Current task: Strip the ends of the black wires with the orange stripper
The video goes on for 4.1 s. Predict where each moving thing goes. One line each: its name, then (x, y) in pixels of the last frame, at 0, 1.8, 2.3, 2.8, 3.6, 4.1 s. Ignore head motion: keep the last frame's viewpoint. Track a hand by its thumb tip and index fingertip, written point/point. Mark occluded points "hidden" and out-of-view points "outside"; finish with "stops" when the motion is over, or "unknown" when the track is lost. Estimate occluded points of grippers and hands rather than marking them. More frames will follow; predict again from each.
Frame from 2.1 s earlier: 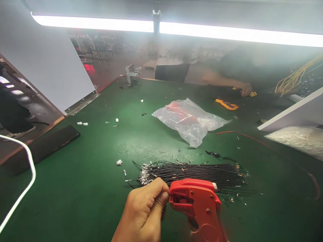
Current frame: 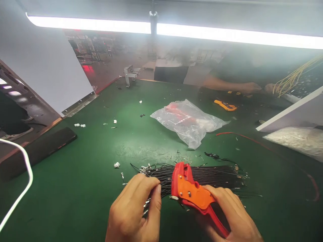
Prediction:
orange and red wire stripper: (198, 196) (196, 212) (196, 212) (197, 216) (212, 208) (231, 202)
left hand: (155, 188)/(160, 192) (182, 209)/(187, 229) unknown
right hand: (201, 213)/(201, 189) (199, 204)/(193, 208) (203, 195)/(196, 201) (198, 205)/(194, 193) outside/(204, 204) outside/(197, 205)

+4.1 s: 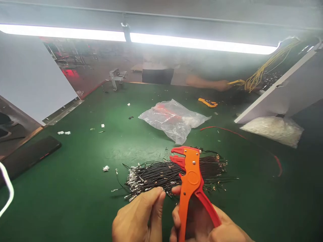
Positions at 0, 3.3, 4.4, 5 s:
orange and red wire stripper: (192, 180) (202, 170) (231, 162) (228, 162)
left hand: (159, 195)/(162, 194) (156, 192)/(162, 198) (152, 193)/(162, 197) (155, 193)/(166, 190)
right hand: (198, 235)/(178, 193) (213, 190)/(196, 186) (225, 180)/(213, 172) (222, 177)/(214, 173)

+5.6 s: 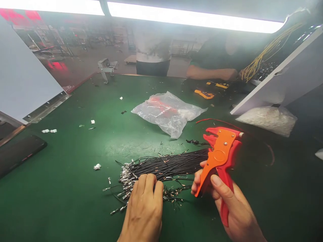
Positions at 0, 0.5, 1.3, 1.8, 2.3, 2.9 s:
orange and red wire stripper: (218, 157) (216, 157) (232, 156) (228, 154) (210, 162) (202, 172)
left hand: (148, 194)/(160, 194) (159, 194)/(168, 194) (182, 182)/(182, 185) (186, 180)/(190, 186) (195, 200)/(205, 209) (187, 208)/(196, 217)
right hand: (213, 173)/(205, 168) (211, 172)/(204, 166) (227, 172)/(213, 166) (222, 174)/(209, 165) (214, 203)/(201, 179) (195, 202)/(189, 190)

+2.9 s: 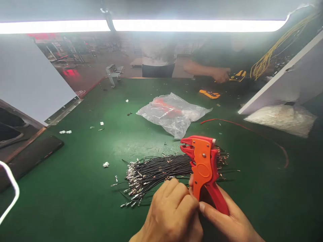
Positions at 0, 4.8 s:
orange and red wire stripper: (203, 171) (179, 178)
left hand: (188, 205)/(196, 214) (133, 161)/(143, 163)
right hand: (196, 199)/(191, 188) (181, 204)/(169, 196)

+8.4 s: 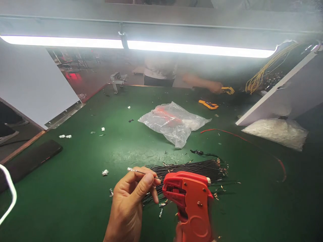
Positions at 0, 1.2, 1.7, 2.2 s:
black wire with metal terminal: (145, 174) (142, 179) stops
left hand: (154, 174)/(155, 181) (154, 173)/(151, 196) (154, 171)/(150, 193) (154, 171)/(150, 197)

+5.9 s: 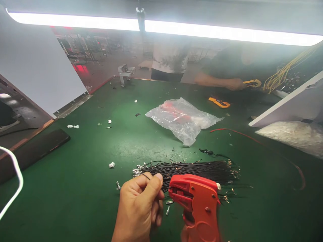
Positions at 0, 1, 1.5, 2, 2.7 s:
left hand: (169, 173)/(159, 199) (162, 181)/(174, 178) (163, 183)/(171, 184) (178, 201)/(190, 211) (186, 200)/(189, 208)

